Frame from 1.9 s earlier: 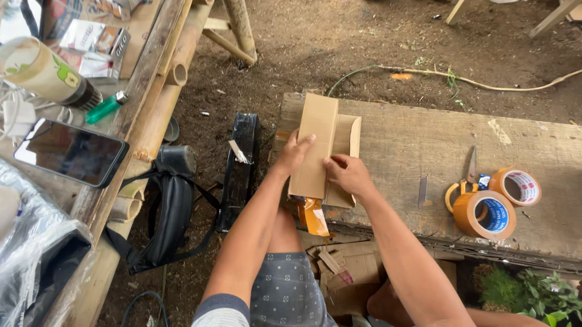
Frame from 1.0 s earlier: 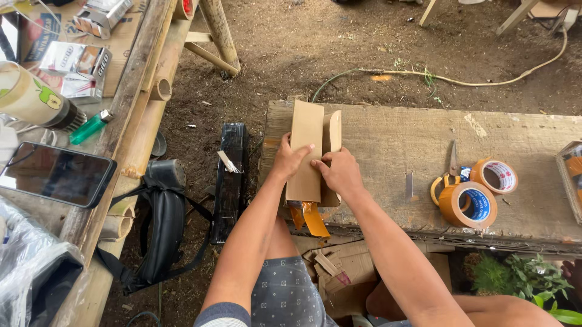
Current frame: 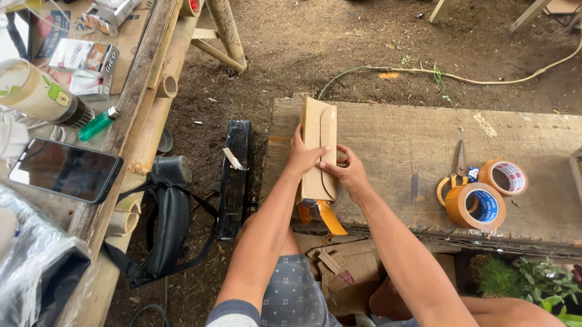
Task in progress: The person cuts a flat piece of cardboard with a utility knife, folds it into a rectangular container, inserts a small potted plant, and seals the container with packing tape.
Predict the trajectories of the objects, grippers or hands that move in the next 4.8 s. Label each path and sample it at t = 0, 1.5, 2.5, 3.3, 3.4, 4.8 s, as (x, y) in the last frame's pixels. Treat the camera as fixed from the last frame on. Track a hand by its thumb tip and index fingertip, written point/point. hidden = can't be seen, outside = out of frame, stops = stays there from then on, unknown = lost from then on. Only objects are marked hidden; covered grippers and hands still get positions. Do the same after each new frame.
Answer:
long brown cardboard box: (318, 151) (334, 169) (312, 160) (390, 191) (388, 178) (323, 89)
left hand: (328, 148)/(297, 125) (324, 201)/(308, 159) (315, 149)/(303, 123) (378, 160)/(380, 164) (374, 138)/(366, 151) (313, 66)/(283, 92)
right hand: (320, 165)/(335, 145) (357, 178)/(349, 147) (385, 157)/(398, 144) (413, 183)/(385, 167) (404, 183)/(374, 175) (335, 148)/(341, 134)

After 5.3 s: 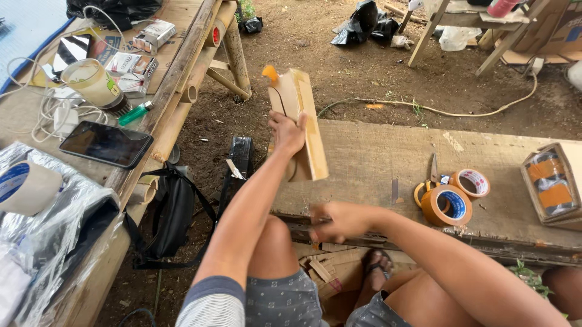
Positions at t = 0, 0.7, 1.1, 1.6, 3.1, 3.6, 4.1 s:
long brown cardboard box: (300, 125) (308, 176) (311, 175) (331, 179) (326, 183) stops
brown tape roll with blue core: (447, 206) (447, 206) (447, 206) (449, 209) (346, 147) (347, 160) (349, 157)
left hand: (305, 115)/(267, 111) (327, 194)/(330, 166) (324, 195)/(326, 169) (347, 195)/(348, 170) (341, 162)/(334, 149) (342, 158)/(344, 152) (337, 148)/(335, 142)
right hand: (319, 237)/(323, 230) (339, 179)/(333, 138) (365, 173)/(367, 152) (462, 209)/(467, 195) (341, 174)/(353, 158) (334, 180)/(344, 156) (337, 178)/(343, 156)

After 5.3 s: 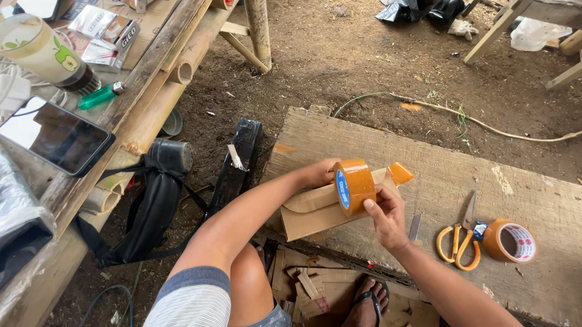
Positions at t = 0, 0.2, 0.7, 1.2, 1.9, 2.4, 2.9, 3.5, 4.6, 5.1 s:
long brown cardboard box: (335, 202) (335, 201) (334, 200) (336, 196) (343, 200) (344, 201) (339, 185) (343, 166) (344, 164) (345, 181)
brown tape roll with blue core: (354, 186) (353, 185) (352, 188) (362, 205) (367, 244) (367, 243) (360, 192) (361, 167) (365, 202) (364, 193)
left hand: (347, 174)/(351, 171) (346, 172)/(348, 170) (331, 188)/(344, 175) (341, 225)/(331, 182) (345, 220)/(337, 178) (345, 216)/(340, 179) (334, 174)/(330, 152) (324, 190)/(335, 145) (334, 186)/(326, 153) (336, 199)/(340, 153)
right hand: (366, 200)/(361, 192) (366, 201)/(360, 193) (368, 189)/(350, 184) (367, 182)/(359, 196) (371, 224)/(366, 237) (370, 224)/(363, 233) (366, 183)/(359, 181) (370, 156)/(361, 157) (372, 185)/(362, 189) (372, 185)/(363, 179)

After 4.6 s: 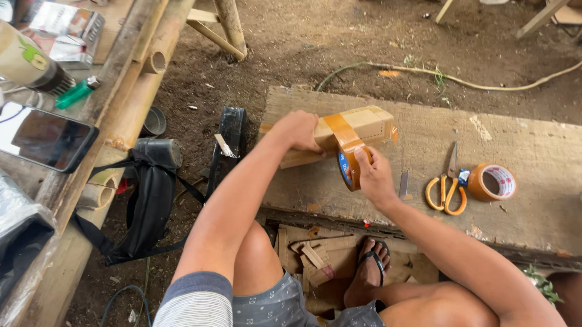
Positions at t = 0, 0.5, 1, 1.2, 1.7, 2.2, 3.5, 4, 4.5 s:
long brown cardboard box: (329, 136) (333, 152) (333, 141) (330, 137) (330, 130) (326, 118) (331, 115) (332, 117) (332, 121)
brown tape roll with blue core: (353, 167) (351, 158) (348, 135) (346, 129) (352, 168) (344, 139) (348, 119) (349, 141) (348, 156)
left hand: (322, 158)/(310, 128) (326, 169)/(323, 125) (331, 166)/(322, 115) (330, 159)/(322, 107) (333, 151)/(318, 100) (324, 132)/(321, 101) (320, 133)/(321, 98) (322, 134)/(322, 97) (327, 135)/(312, 116)
right hand: (357, 150)/(349, 156) (357, 150)/(348, 145) (356, 121)/(348, 126) (354, 108)/(347, 118) (355, 152)/(349, 159) (354, 117)/(344, 128) (354, 93)/(346, 108) (354, 122)/(348, 130) (352, 136)/(348, 145)

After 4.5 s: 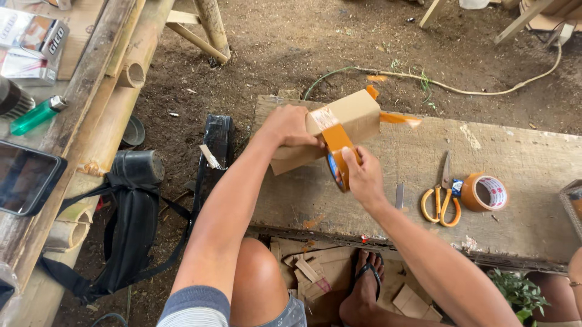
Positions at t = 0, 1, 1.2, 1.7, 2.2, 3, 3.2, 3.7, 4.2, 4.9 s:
long brown cardboard box: (324, 131) (326, 160) (328, 163) (328, 166) (329, 166) (325, 167) (325, 167) (325, 170) (331, 196) (295, 183)
brown tape roll with blue core: (342, 168) (345, 203) (347, 206) (356, 212) (358, 213) (355, 213) (356, 248) (348, 271) (355, 274) (337, 173)
small grey cutter blade: (399, 195) (399, 195) (399, 195) (393, 190) (371, 175) (381, 201) (381, 201) (381, 201) hidden hidden
left hand: (319, 146)/(302, 125) (331, 166)/(328, 133) (355, 200)/(334, 165) (363, 205)/(332, 160) (368, 208)/(336, 160) (365, 209)/(358, 186) (370, 247)/(374, 224) (361, 286)/(373, 262) (369, 293)/(379, 271) (342, 165)/(307, 120)
right hand: (346, 147)/(341, 156) (352, 187)/(340, 195) (361, 186)/(343, 191) (392, 191)/(397, 184) (378, 184)/(377, 175) (334, 174)/(318, 146) (336, 176)/(319, 145) (338, 192)/(329, 148) (369, 199)/(345, 160) (362, 199)/(357, 172)

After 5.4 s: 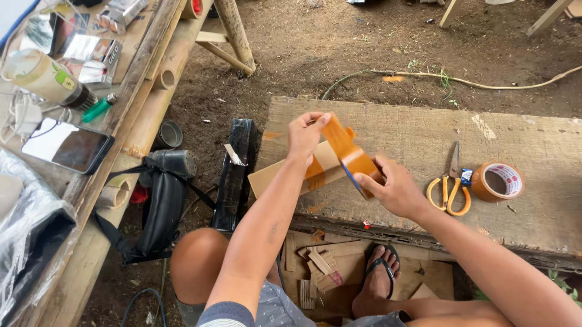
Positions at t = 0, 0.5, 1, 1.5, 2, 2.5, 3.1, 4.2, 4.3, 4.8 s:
long brown cardboard box: (302, 174) (302, 174) (301, 171) (303, 171) (301, 172) (313, 175) (310, 158) (304, 150) (305, 150) (312, 167)
brown tape roll with blue core: (362, 174) (358, 181) (358, 184) (356, 183) (355, 184) (361, 178) (347, 142) (357, 176) (357, 176) (366, 180)
left hand: (329, 115)/(330, 116) (328, 125)/(327, 131) (331, 131)/(328, 135) (331, 141)/(334, 117) (332, 171)/(335, 125) (336, 170)/(344, 141) (345, 177)/(326, 131) (344, 156)/(320, 122) (343, 156)/(321, 122) (347, 158)/(335, 153)
right hand: (358, 179)/(369, 174) (354, 171)/(354, 171) (352, 174)/(353, 173) (351, 176)/(352, 172) (357, 169)/(352, 177) (364, 175)/(358, 166) (353, 129)/(344, 135) (358, 161)/(352, 169) (358, 162)/(353, 171) (370, 162)/(360, 169)

